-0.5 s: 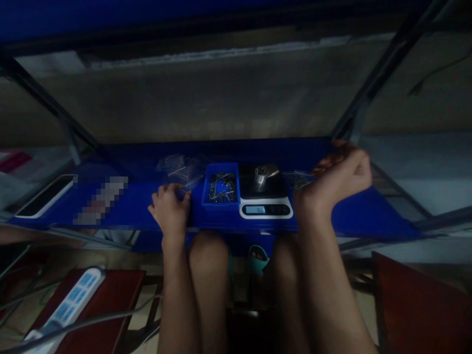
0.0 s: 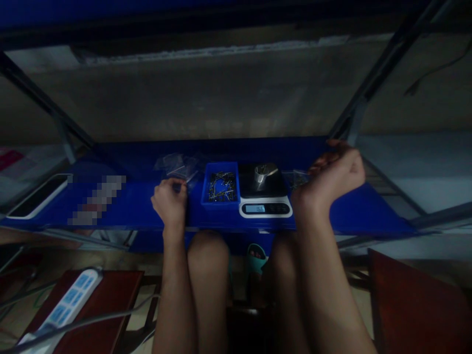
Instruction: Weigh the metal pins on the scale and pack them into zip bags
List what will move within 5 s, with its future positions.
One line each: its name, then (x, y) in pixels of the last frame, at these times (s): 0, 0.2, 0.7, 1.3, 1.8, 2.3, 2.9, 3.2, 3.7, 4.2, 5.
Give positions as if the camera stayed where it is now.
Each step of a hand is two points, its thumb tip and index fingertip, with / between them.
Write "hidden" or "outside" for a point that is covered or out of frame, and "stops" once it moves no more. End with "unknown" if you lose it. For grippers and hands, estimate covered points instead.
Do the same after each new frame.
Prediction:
clear zip bag: (178, 184) (171, 180) (235, 165) (225, 165) (212, 168) (205, 172) (209, 171) (215, 173) (225, 179) stops
small clear plastic cup: (260, 178) (260, 178) (260, 178) hidden hidden hidden (261, 177) (259, 178) (244, 168) (242, 175) (256, 156)
batch of metal pins: (265, 172) (265, 172) hidden hidden hidden hidden (265, 171) (262, 173) (242, 165) (235, 177) (224, 177)
left hand: (182, 184)/(183, 182) (174, 176)/(175, 176) (219, 169)/(220, 168) (211, 170)/(209, 169) (214, 170)/(205, 156) (218, 172)/(203, 158) (225, 174)/(201, 155) (230, 176)/(210, 157) (243, 184)/(227, 160) (246, 187)/(233, 164) (231, 176)/(224, 162)
right hand: (347, 146)/(331, 144) (349, 144)/(330, 144) (257, 144)/(251, 143) (240, 153)/(237, 158) (224, 171)/(219, 172) (249, 162)/(237, 160) (259, 177)/(270, 163) (256, 179)/(262, 169) (240, 179)/(242, 159) (242, 179)/(237, 162) (268, 156)/(269, 134)

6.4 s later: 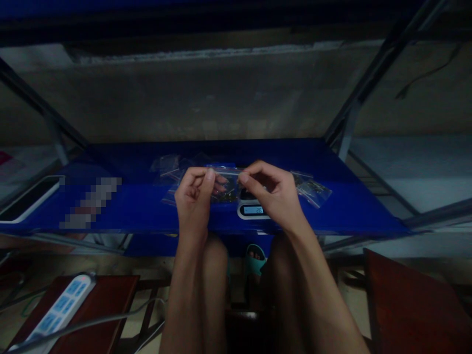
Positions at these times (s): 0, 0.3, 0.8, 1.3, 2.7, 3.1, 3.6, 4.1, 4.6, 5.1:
clear zip bag: (225, 185) (222, 185) (225, 189) (225, 185) (227, 188) (232, 188) (225, 186) (232, 174) (315, 162) (298, 185)
batch of metal pins: (225, 196) (222, 197) (225, 198) (226, 196) (227, 197) (231, 197) (225, 196) (232, 193) (306, 179) (298, 184)
left hand: (215, 169)/(216, 176) (210, 170)/(213, 177) (224, 172)/(220, 178) (216, 168)/(214, 178) (225, 174)/(221, 176) (224, 172)/(222, 178) (213, 169)/(219, 176) (230, 176)/(227, 181) (176, 184)/(176, 183) (185, 181)/(187, 181)
right hand: (237, 175)/(241, 183) (235, 174)/(239, 182) (230, 175)/(234, 183) (234, 169)/(237, 177) (228, 177)/(228, 180) (242, 171)/(244, 177) (236, 172)/(240, 179) (237, 172)/(240, 173) (327, 160)/(324, 160) (312, 168)/(320, 157)

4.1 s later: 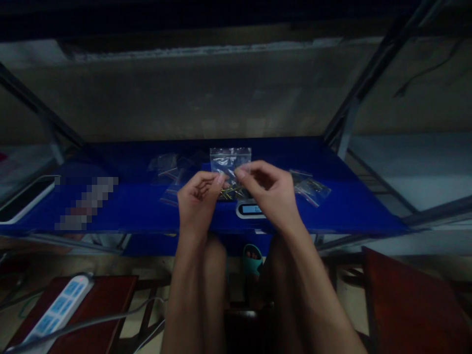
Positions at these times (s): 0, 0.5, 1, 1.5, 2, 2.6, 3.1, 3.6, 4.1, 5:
clear zip bag: (230, 173) (314, 160) (297, 183) (297, 183) hidden hidden hidden hidden hidden hidden
batch of metal pins: (231, 192) (305, 177) (297, 183) hidden hidden hidden hidden hidden hidden hidden
small bunch of metal pins: hidden hidden hidden hidden hidden (211, 184) (218, 180) (218, 182) (213, 179) (208, 172)
left hand: (228, 174)/(226, 179) (174, 183)/(174, 183) (183, 181)/(185, 180) (186, 177)/(190, 180) (192, 178)/(197, 181) (191, 177)/(197, 180) (188, 175)/(194, 178) (221, 185)/(216, 165) (215, 181)/(216, 177) (206, 175)/(202, 174)
right hand: (235, 170)/(239, 172) (327, 158)/(323, 159) (311, 166)/(320, 155) (225, 183)/(222, 173) (210, 197)/(212, 185) (215, 185)/(210, 181) (217, 180)/(212, 177) (218, 173)/(215, 166) (216, 171)/(215, 169) (216, 164)/(209, 165)

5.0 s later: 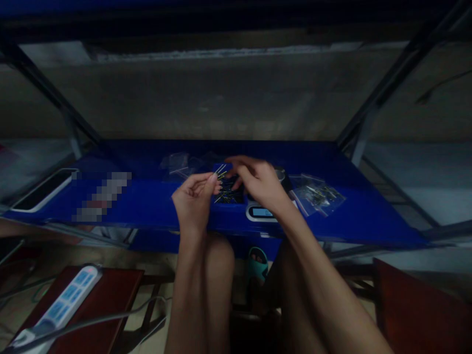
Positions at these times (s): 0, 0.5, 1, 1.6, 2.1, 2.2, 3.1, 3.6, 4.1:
small bunch of metal pins: (221, 173) (230, 176) (230, 173) (260, 166) (277, 173) (275, 175) (277, 175) (277, 175) hidden
small bunch of metal pins: hidden hidden hidden hidden hidden hidden hidden (224, 185) (222, 175)
left hand: (220, 176)/(215, 175) (230, 174)/(226, 176) (234, 175)/(228, 177) (237, 175)/(231, 172) (221, 174)/(222, 176) (220, 174)/(222, 176) (204, 173)/(208, 174) (204, 173)/(209, 173) (211, 175)/(214, 176)
right hand: (230, 165)/(222, 166) (230, 172)/(233, 171) (227, 170)/(229, 170) (264, 155)/(265, 160) (282, 169)/(278, 171) (279, 172)/(276, 173) (229, 198)/(222, 186) (231, 187)/(224, 185) (224, 180)/(223, 175)

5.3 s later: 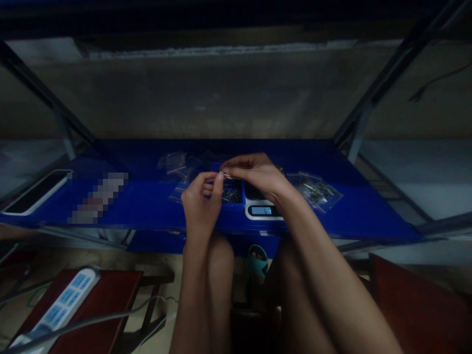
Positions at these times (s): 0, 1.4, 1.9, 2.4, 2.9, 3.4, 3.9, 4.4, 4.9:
small bunch of metal pins: (226, 175) (221, 167) (218, 169) (217, 169) (213, 169) (210, 168) (208, 166) (227, 169) (281, 167)
left hand: (223, 173)/(221, 177) (214, 167)/(217, 184) (213, 164)/(216, 181) (213, 159)/(214, 178) (205, 164)/(209, 180) (200, 162)/(205, 181) (203, 161)/(207, 181) (221, 162)/(223, 181) (222, 167)/(225, 179)
right hand: (222, 172)/(222, 168) (220, 164)/(218, 162) (217, 167)/(218, 166) (220, 167)/(218, 162) (221, 162)/(220, 161) (222, 162)/(219, 164) (202, 164)/(208, 172) (226, 159)/(231, 168) (284, 163)/(282, 166)

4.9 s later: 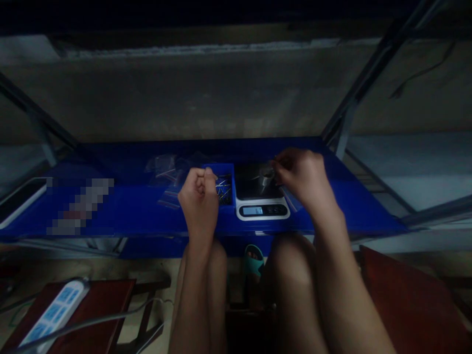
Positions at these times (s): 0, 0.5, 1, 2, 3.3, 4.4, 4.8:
left hand: (209, 168)/(214, 181) (207, 170)/(213, 183) (205, 172)/(212, 185) (205, 172)/(212, 185) (202, 173)/(210, 186) (182, 174)/(193, 185) (180, 173)/(191, 185)
right hand: (272, 162)/(271, 165) (269, 169)/(263, 168) (283, 176)/(278, 172) (282, 177)/(278, 172) (291, 201)/(292, 184) (273, 167)/(268, 165) (214, 182)/(209, 181)

